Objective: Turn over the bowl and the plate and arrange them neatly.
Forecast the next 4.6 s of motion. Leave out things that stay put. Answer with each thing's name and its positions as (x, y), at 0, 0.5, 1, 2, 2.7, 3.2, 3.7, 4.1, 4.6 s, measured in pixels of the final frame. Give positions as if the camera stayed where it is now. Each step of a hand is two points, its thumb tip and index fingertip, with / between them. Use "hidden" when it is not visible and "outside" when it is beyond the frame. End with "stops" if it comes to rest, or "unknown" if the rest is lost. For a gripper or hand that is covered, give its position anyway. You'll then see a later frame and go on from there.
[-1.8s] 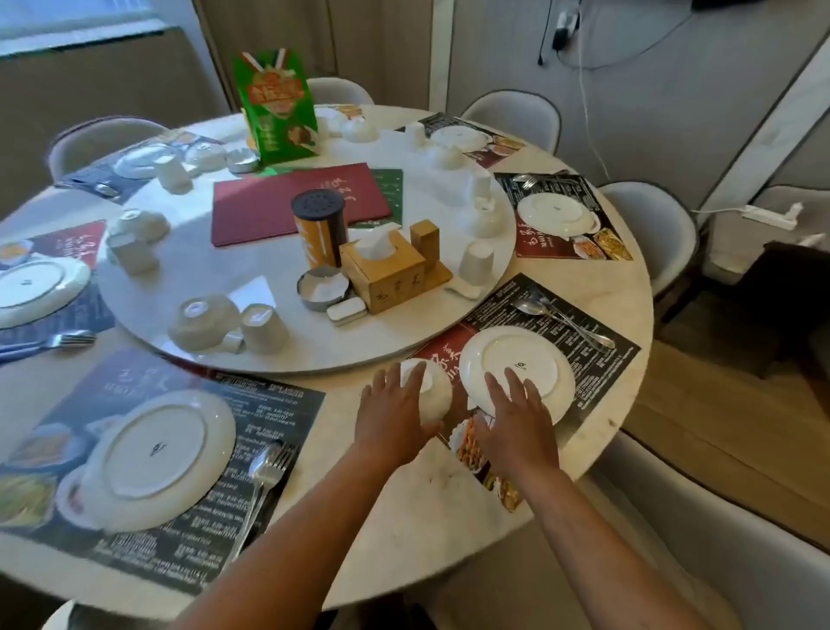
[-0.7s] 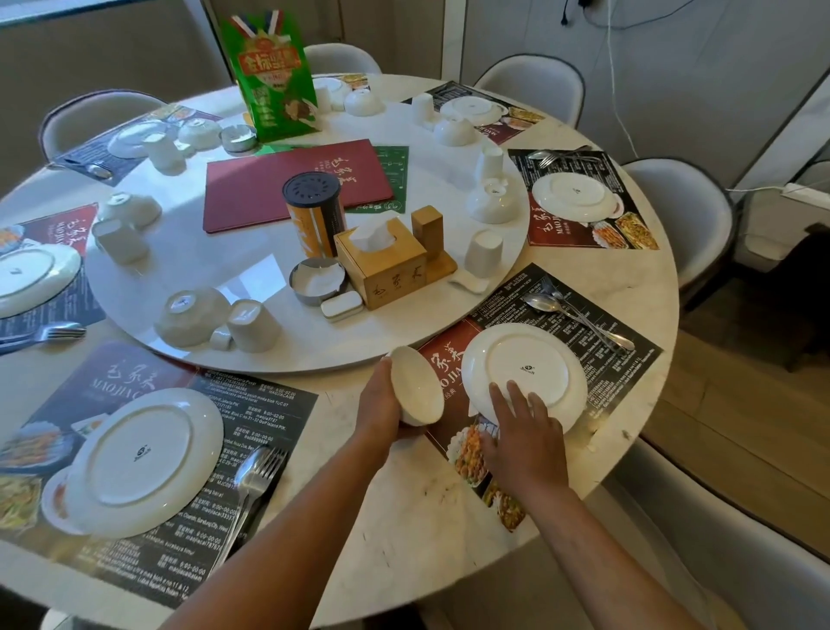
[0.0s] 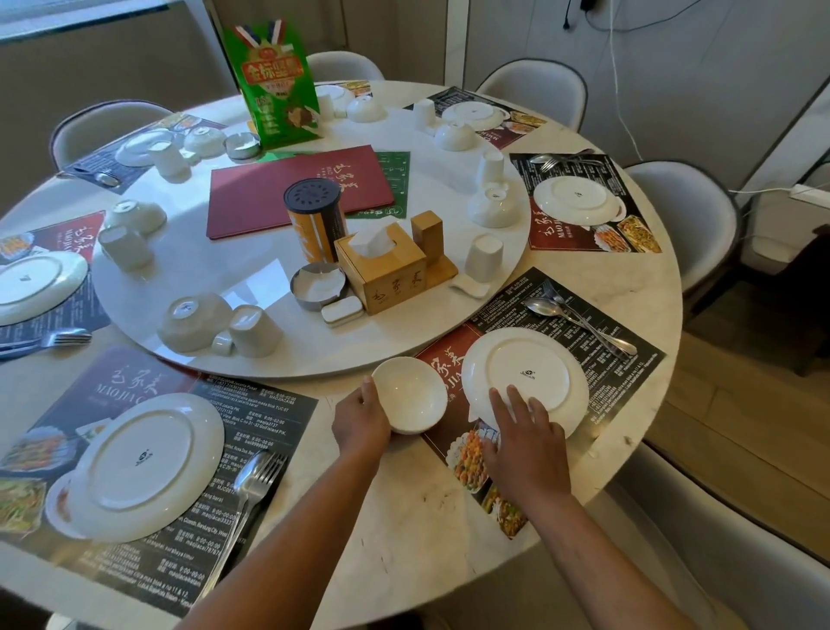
white plate with red logo: (525, 381) (525, 381) (525, 381) (525, 383) (540, 392) (542, 392) (529, 431) (536, 419) (535, 416)
left hand: (360, 376)/(377, 388) (371, 388)/(372, 376) (376, 388)/(374, 373) (513, 432)/(501, 368) (518, 435)/(524, 379) (510, 397)/(502, 390) (497, 438)/(478, 434) (491, 441)/(488, 454) (496, 447)/(490, 464)
right hand: (482, 435)/(496, 387) (482, 434)/(495, 386) (484, 435)/(497, 385) (549, 389)/(591, 393) (567, 388)/(589, 392) (602, 422)/(597, 422) (596, 467)/(590, 450) (607, 441)/(598, 423) (604, 434)/(598, 411)

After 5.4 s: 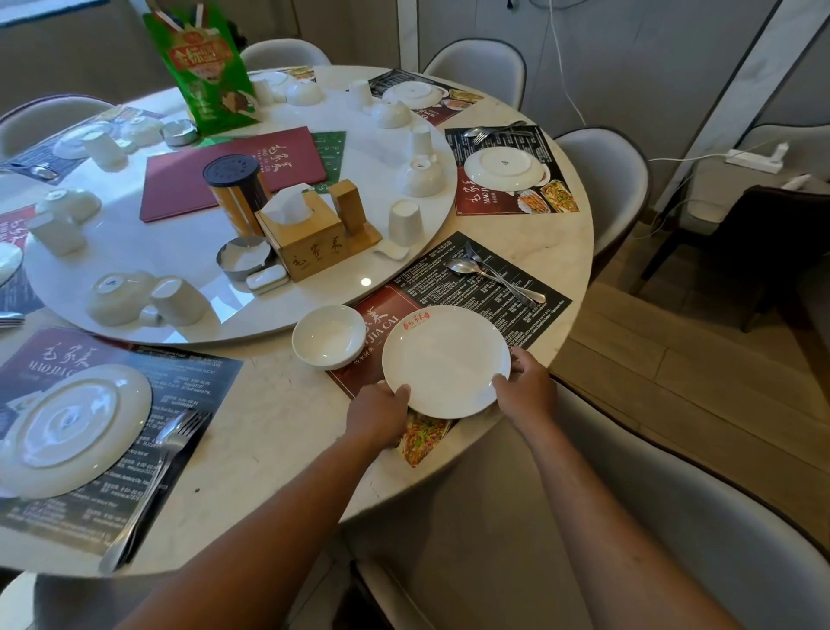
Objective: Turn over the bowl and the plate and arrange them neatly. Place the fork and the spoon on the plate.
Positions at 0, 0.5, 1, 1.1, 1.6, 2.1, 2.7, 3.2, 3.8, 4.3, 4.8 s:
metal fork: (503, 277) (503, 277) (503, 277) (503, 277) (503, 277) (503, 277) (503, 277) (496, 262) (492, 285) (472, 365) (470, 392)
left hand: (405, 386)/(403, 399) (424, 435)/(396, 384) (496, 489)/(453, 426) (529, 486)/(484, 423) (664, 423)/(604, 378) (637, 351)/(591, 319) (611, 282)/(581, 281) (530, 266)/(519, 275) (512, 284)/(510, 288) (503, 366)/(488, 371) (490, 397)/(486, 401)
right hand: (497, 379)/(510, 347) (474, 405)/(485, 365) (527, 461)/(528, 406) (554, 451)/(551, 398) (662, 380)/(638, 341) (644, 329)/(621, 298) (610, 274)/(582, 258) (539, 253)/(513, 246) (521, 260)/(494, 250) (522, 329)/(478, 311) (523, 334)/(472, 315)

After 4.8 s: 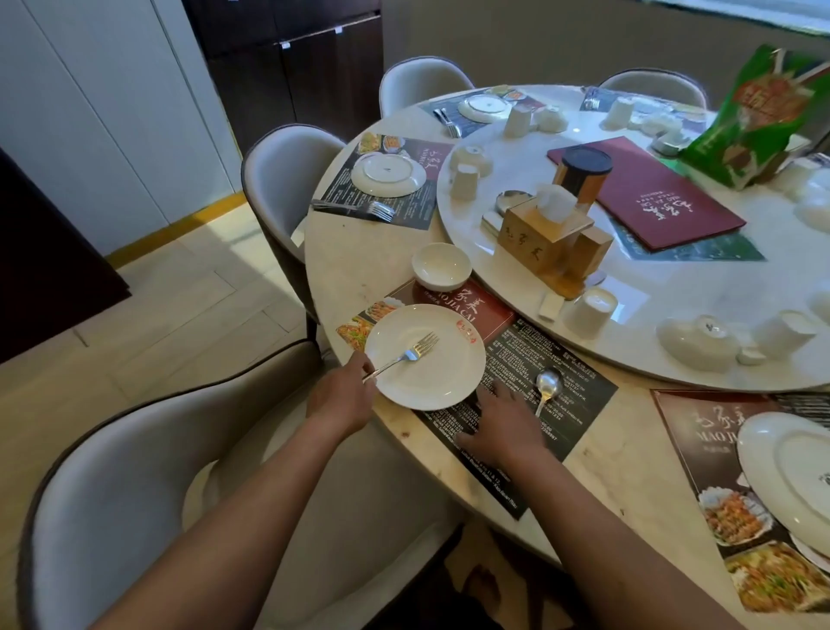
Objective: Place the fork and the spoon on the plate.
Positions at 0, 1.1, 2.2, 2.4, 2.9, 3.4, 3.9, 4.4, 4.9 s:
metal spoon: (542, 400) (542, 400) (530, 391) (474, 385) (401, 388) stops
white ceramic chopstick rest: (551, 307) (551, 307) (551, 307) (551, 307) (551, 307) (551, 307) (551, 307) (544, 302) (537, 298)
left hand: (373, 374)/(370, 371) (424, 380)/(418, 360) (524, 402)/(515, 403) (466, 389)/(464, 381) (395, 388)/(398, 384) (404, 382)/(406, 377) (438, 372)/(429, 345) (515, 325)/(505, 286) (503, 323)/(491, 292)
right hand: (455, 434)/(477, 383) (483, 414)/(501, 372) (561, 432)/(564, 410) (519, 423)/(524, 396) (465, 438)/(489, 403) (469, 440)/(490, 399) (497, 411)/(501, 400) (543, 323)/(544, 304) (541, 295)/(547, 298)

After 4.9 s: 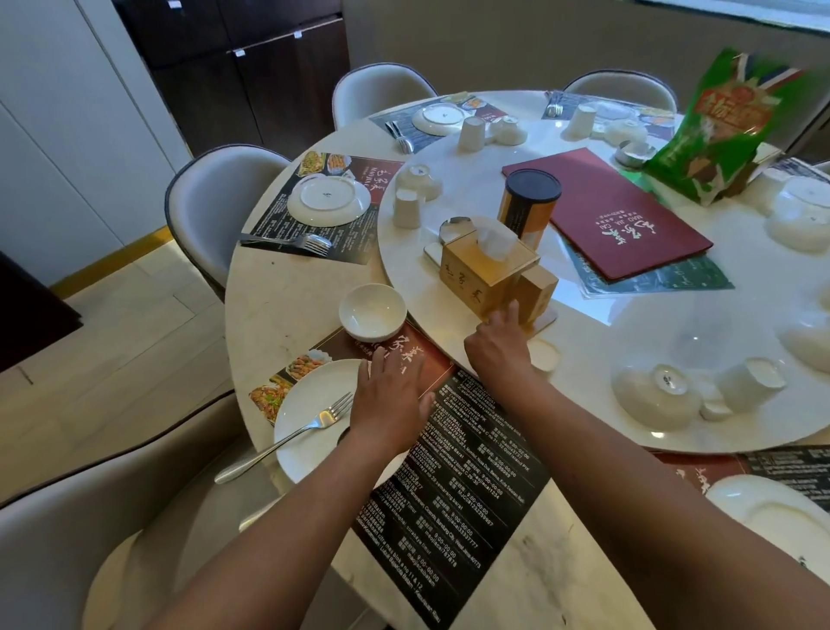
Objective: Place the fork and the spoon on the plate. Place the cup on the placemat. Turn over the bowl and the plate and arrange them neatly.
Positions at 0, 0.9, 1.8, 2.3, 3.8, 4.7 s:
white ceramic chopstick rest: (477, 348) (456, 405) (464, 411) stops
white cup: (539, 359) (539, 359) (545, 352) (528, 402) (511, 428) (511, 428)
left hand: (432, 386)/(420, 347) (419, 416)/(411, 380) (446, 402)/(437, 369) (458, 420)/(453, 379) (524, 475)/(522, 410) (656, 438)/(691, 396)
right hand: (480, 346)/(489, 348) (452, 418)/(465, 407) (531, 373)/(528, 346) (508, 404)/(536, 382) (569, 483)/(613, 444) (714, 467)/(706, 448)

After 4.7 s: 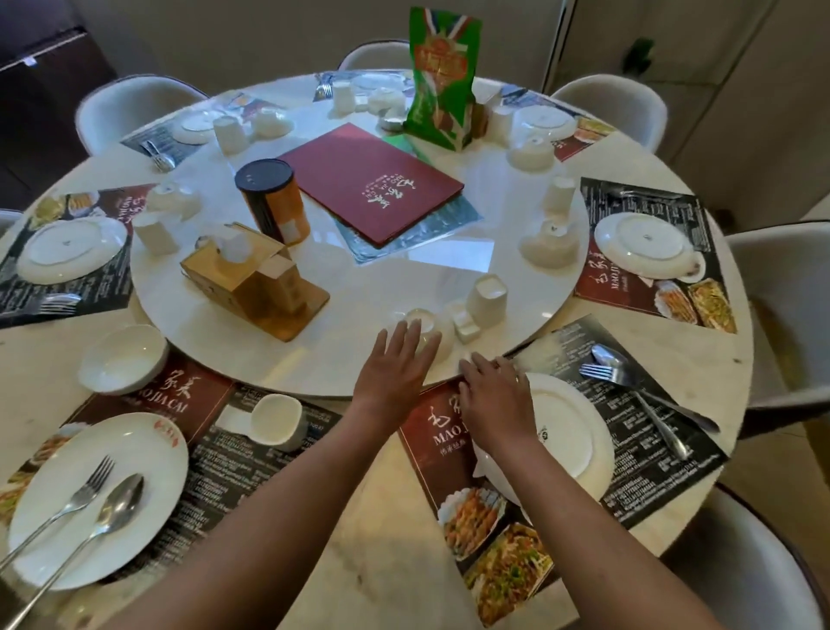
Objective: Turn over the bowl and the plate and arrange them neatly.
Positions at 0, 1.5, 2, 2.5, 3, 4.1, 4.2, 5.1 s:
small white bowl: (423, 335) (422, 424) stops
white plate with red logo: (551, 439) (551, 439) (551, 439) (551, 439) (551, 439) (549, 441) (555, 447) (570, 457)
left hand: (420, 377)/(434, 330) (395, 423)/(388, 416) (387, 437)/(386, 417) (390, 431)/(375, 414) (471, 497)/(467, 442) (563, 523)/(552, 450) (554, 518)/(556, 452) (516, 453)/(512, 440)
right hand: (464, 383)/(463, 369) (491, 454)/(497, 411) (489, 457)/(497, 414) (490, 459)/(497, 414) (522, 495)/(540, 444) (585, 439)/(603, 437) (593, 441)/(607, 439) (635, 442)/(618, 420)

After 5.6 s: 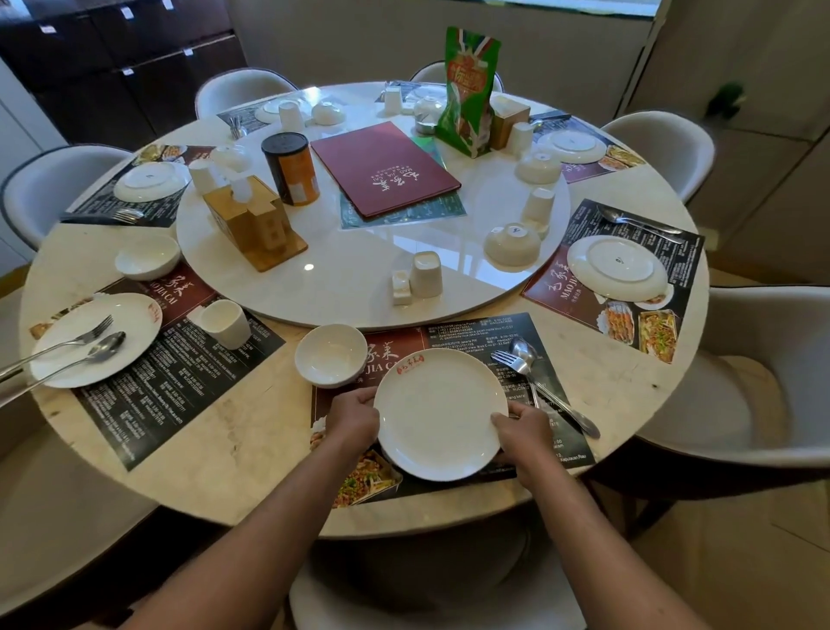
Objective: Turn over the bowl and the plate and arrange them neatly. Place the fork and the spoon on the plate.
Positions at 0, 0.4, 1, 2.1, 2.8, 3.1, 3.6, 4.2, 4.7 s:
white plate with red logo: (440, 414) (441, 422) (434, 431) stops
metal fork: (530, 381) (530, 381) (530, 381) (532, 380) (442, 441) (432, 455) (427, 457) (439, 477) (439, 477)
metal spoon: (546, 384) (546, 384) (546, 384) (546, 384) (546, 384) (546, 384) (546, 384) (533, 380) (528, 372)
left hand: (375, 417)/(382, 390) (372, 415)/(377, 384) (365, 424)/(367, 400) (425, 432)/(413, 382) (392, 456)/(378, 404) (379, 467)/(366, 413) (383, 464)/(369, 411) (438, 413)/(421, 368) (430, 425)/(410, 384)
right hand: (496, 419)/(492, 403) (499, 434)/(495, 435) (498, 439)/(493, 429) (543, 385)/(540, 389) (448, 451)/(446, 436) (437, 461)/(437, 465) (428, 449)/(444, 444) (519, 385)/(531, 380) (535, 377)/(524, 378)

